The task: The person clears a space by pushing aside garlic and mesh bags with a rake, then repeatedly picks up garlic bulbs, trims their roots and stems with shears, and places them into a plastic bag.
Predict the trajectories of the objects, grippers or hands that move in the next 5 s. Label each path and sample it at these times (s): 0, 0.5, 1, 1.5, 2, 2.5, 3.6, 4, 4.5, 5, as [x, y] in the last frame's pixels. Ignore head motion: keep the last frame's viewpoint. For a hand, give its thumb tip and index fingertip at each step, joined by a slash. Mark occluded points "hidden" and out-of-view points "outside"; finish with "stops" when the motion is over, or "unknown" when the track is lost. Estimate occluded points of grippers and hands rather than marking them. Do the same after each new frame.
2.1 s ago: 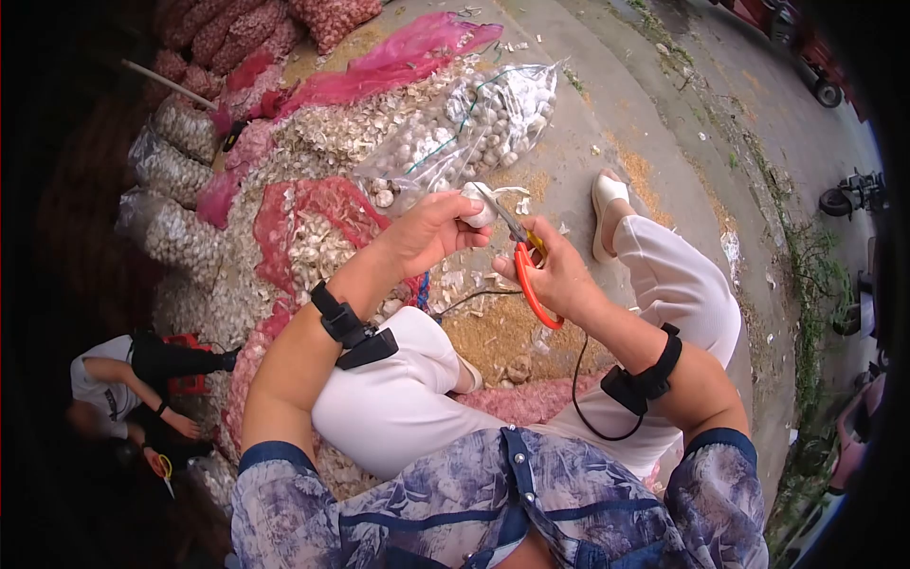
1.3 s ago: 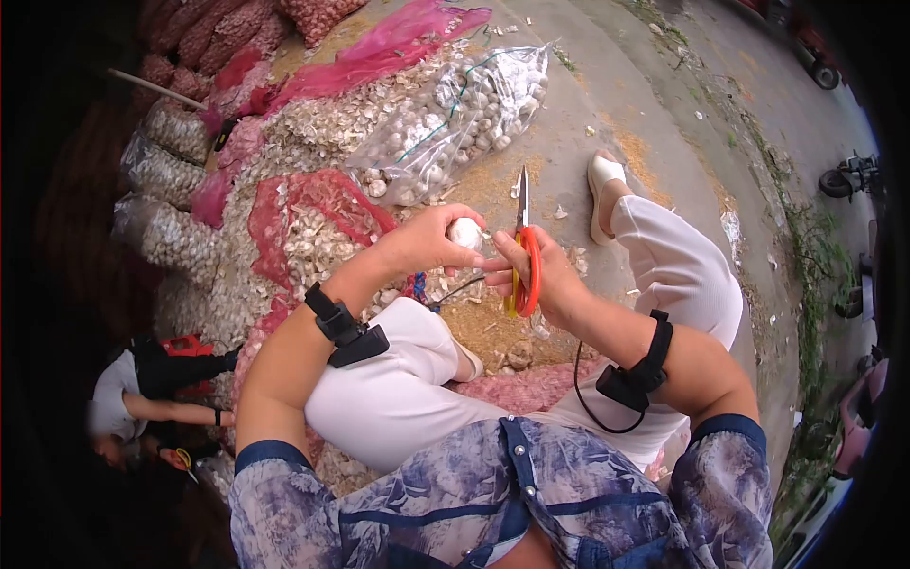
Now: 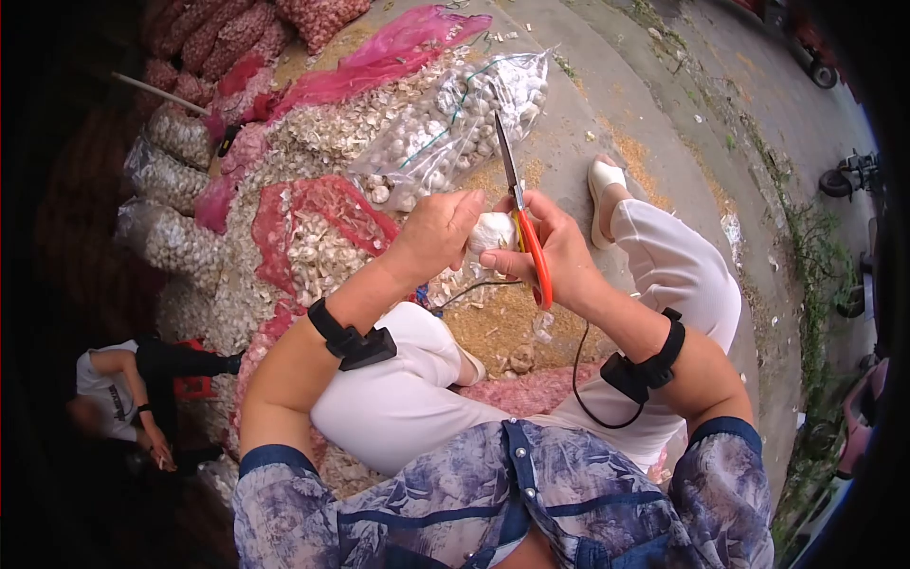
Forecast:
orange and yellow handled shears: [520, 216] [518, 214] [534, 208] [520, 215] [514, 241] [502, 242] [491, 244] [525, 202] [602, 148] [597, 188]
white garlic bulb: [492, 235] [488, 233] [496, 206] [481, 224] [362, 222] hidden hidden hidden hidden hidden
open red mesh bag of garlic: [321, 242] [321, 242] [321, 242] [321, 242] [321, 242] [321, 242] [312, 260] [329, 236] [415, 257] [458, 268]
left hand: [483, 197]/[477, 230] [486, 194]/[489, 222] [475, 175]/[485, 206] [484, 201]/[505, 214] [357, 211]/[363, 212] [369, 271]/[351, 259] [370, 292]/[372, 304] [441, 233]/[428, 249] [618, 256]/[609, 257] [506, 240]/[500, 227]
right hand: [483, 260]/[499, 218] [481, 249]/[496, 212] [516, 201]/[499, 209] [486, 233]/[492, 208] [490, 246]/[498, 236] [491, 258]/[491, 247] [471, 260]/[471, 243] [502, 219]/[490, 197] [584, 157]/[558, 133] [583, 196]/[568, 178]

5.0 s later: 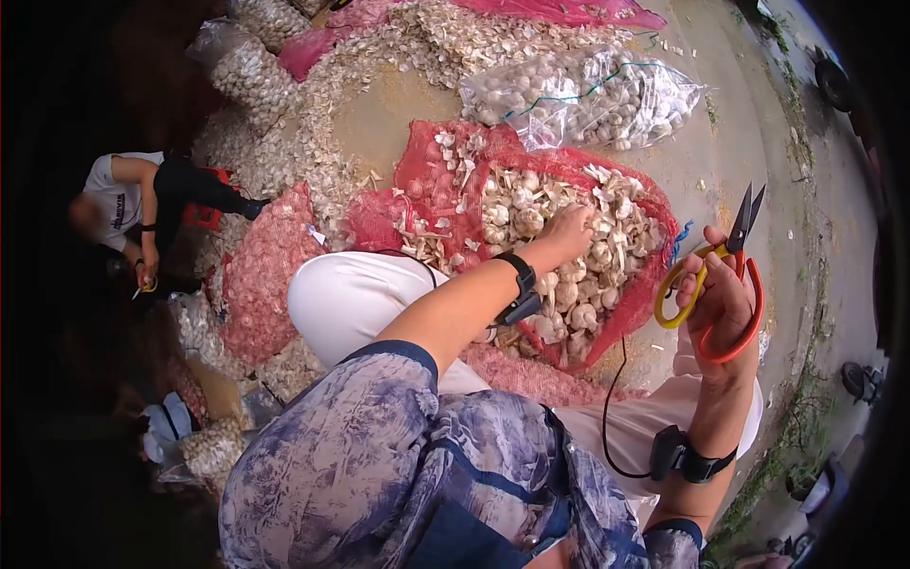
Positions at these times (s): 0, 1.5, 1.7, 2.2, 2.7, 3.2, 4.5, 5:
orange and yellow handled shears: [727, 260] [609, 287] [605, 283] [598, 282] [618, 278] [609, 273] [659, 268] [618, 268]
garlic bulb with loose papery skin: hidden [574, 289] [570, 289] [572, 286] [592, 280] [581, 279] [623, 262] [586, 274]
left hand: [589, 232]/[589, 217] [563, 272]/[580, 267] [559, 267]/[568, 259] [566, 276]/[566, 268] [538, 251]/[539, 244] [564, 275]/[558, 267] [558, 323]/[555, 325] [571, 266]/[575, 250]
right hand: [714, 259]/[706, 231] [575, 294]/[589, 276] [579, 286]/[587, 274] [568, 296]/[573, 275] [605, 293]/[589, 264] [579, 287]/[590, 263] [642, 270]/[632, 249] [593, 284]/[597, 261]

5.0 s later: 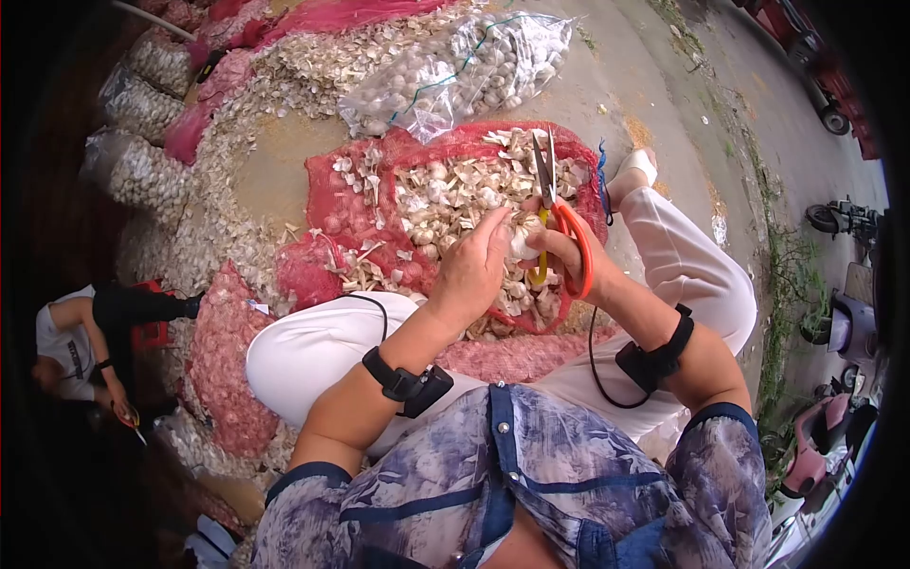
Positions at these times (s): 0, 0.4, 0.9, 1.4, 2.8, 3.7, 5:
orange and yellow handled shears: [552, 213] [554, 214] [568, 202] [542, 220] [553, 216] [550, 210] [540, 225]
left hand: [506, 231]/[503, 215] [482, 220]/[484, 216] [494, 247]/[488, 241] [508, 239]/[503, 238] [478, 212]/[485, 215] [496, 226]/[504, 231] [507, 249]/[512, 239]
right hand: [534, 239]/[529, 216] [537, 234]/[524, 210] [552, 219]/[538, 202] [533, 248]/[521, 225] [540, 239]/[517, 211] [533, 246]/[521, 212] [525, 261]/[515, 234]

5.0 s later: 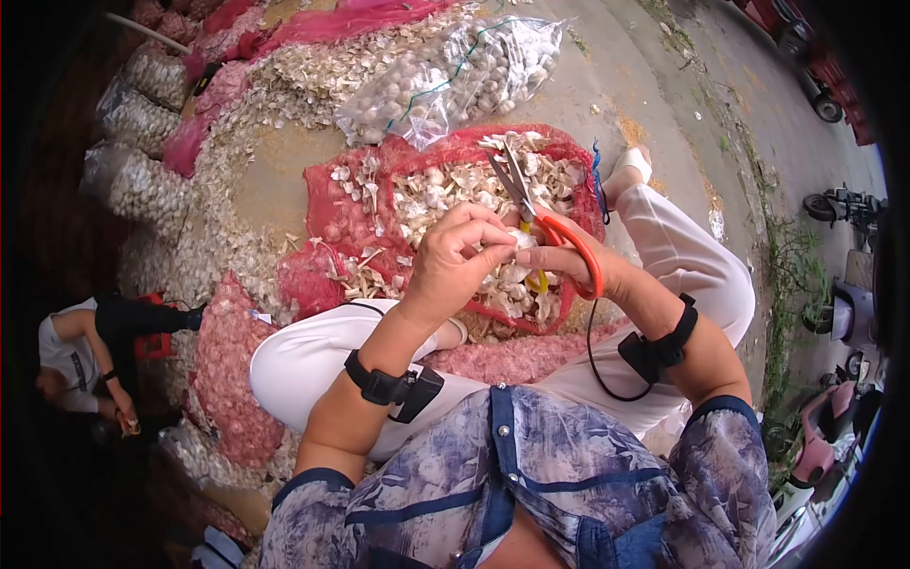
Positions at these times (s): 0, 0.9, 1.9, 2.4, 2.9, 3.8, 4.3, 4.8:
orange and yellow handled shears: [536, 223] [533, 230] [529, 223] [544, 212] [554, 207] [529, 237] [525, 247] [546, 223]
garlic bulb with loose papery skin: [519, 248] [514, 253] [505, 248] [499, 236] [492, 233] [456, 224] [456, 232] [394, 174]
left hand: [504, 248]/[509, 238] [506, 252]/[503, 244] [487, 224]/[492, 241] [478, 219]/[491, 220] [508, 244]/[507, 210] [487, 239]/[451, 206] [487, 232]/[467, 219] [397, 155]/[392, 160]
right hand: [522, 259]/[512, 234] [521, 267]/[513, 234] [529, 272]/[513, 212] [522, 239]/[521, 214] [526, 227]/[533, 210] [519, 270]/[526, 218] [514, 270]/[525, 244] [527, 237]/[525, 230]

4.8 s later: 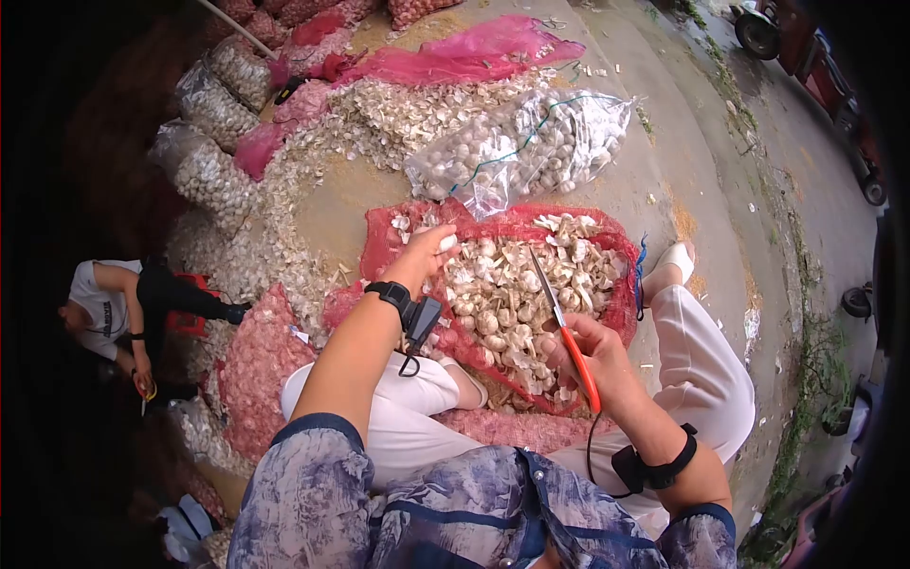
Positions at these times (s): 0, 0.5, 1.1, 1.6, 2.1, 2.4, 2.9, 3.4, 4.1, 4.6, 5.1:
orange and yellow handled shears: [566, 334] [566, 313] [555, 311] [553, 312] [553, 317] [554, 319] [558, 225] [504, 181] [559, 136] [674, 199] [680, 199]
garlic bulb with loose papery skin: [448, 242] [478, 177] [489, 182] [495, 184] [470, 191] [423, 182] hidden hidden hidden hidden hidden
clear plastic garlic bag with green stripe: [519, 148] [519, 148] [519, 148] [519, 148] [519, 148] [519, 148] [511, 157] [507, 159] [514, 151] [578, 199] [580, 192]
left hand: [454, 225]/[449, 227] [483, 172]/[468, 172] [506, 195]/[492, 196] [502, 185]/[487, 178] [458, 185]/[474, 186] [412, 182]/[422, 183] [466, 199]/[450, 178] [430, 190]/[412, 189] [413, 138]/[417, 136] [537, 261]/[532, 263] [559, 287]/[565, 288]
right hand: [545, 345]/[547, 335] [546, 323]/[550, 313] [538, 320]/[544, 316] [536, 321]/[541, 315] [537, 324]/[541, 318] [539, 325]/[542, 321] [530, 244]/[554, 220] [501, 192]/[509, 175] [548, 135]/[548, 127] [657, 203]/[664, 193] [662, 200]/[667, 189]

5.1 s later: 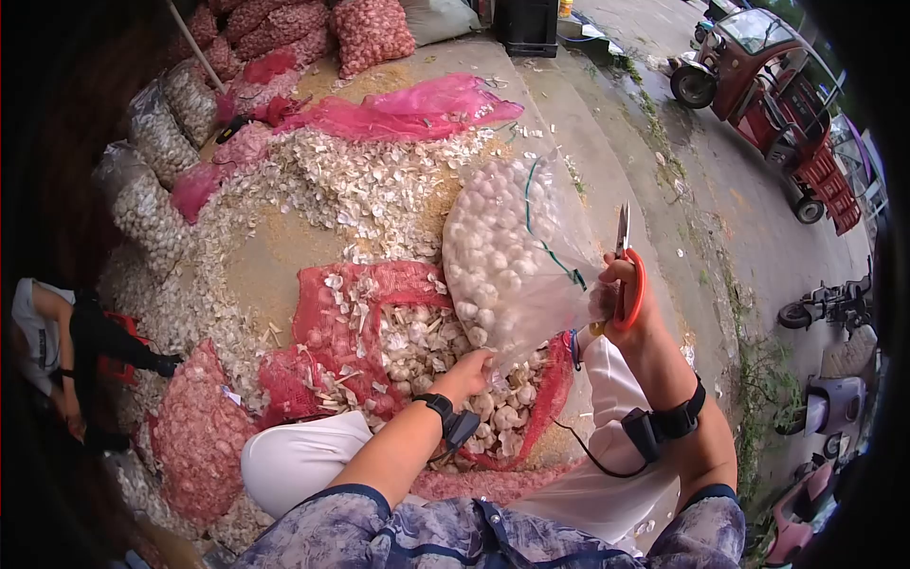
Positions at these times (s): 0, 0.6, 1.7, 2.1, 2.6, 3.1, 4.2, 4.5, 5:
orange and yellow handled shears: [621, 266] [648, 234] [645, 299] [688, 306] [689, 287] [676, 283] [705, 281] [757, 305] [639, 52]
clear plastic garlic bag with green stripe: [515, 256] [514, 241] [562, 252] [561, 253] [567, 247] [573, 242] [589, 236] [612, 239] [491, 156]
left hand: [496, 350]/[501, 350] [438, 234]/[446, 240] [535, 206]/[536, 227] [460, 256]/[457, 259] [496, 250]/[487, 243] [502, 223]/[504, 221] [480, 212]/[487, 224] [504, 185]/[508, 204] [299, 161]/[323, 168]
right hand: [604, 269]/[608, 257] [628, 239]/[630, 223] [642, 250]/[636, 237] [696, 277]/[681, 268] [681, 267]/[683, 251] [668, 276]/[660, 255] [682, 262]/[686, 247] [757, 272]/[752, 259] [610, 18]/[580, 12]

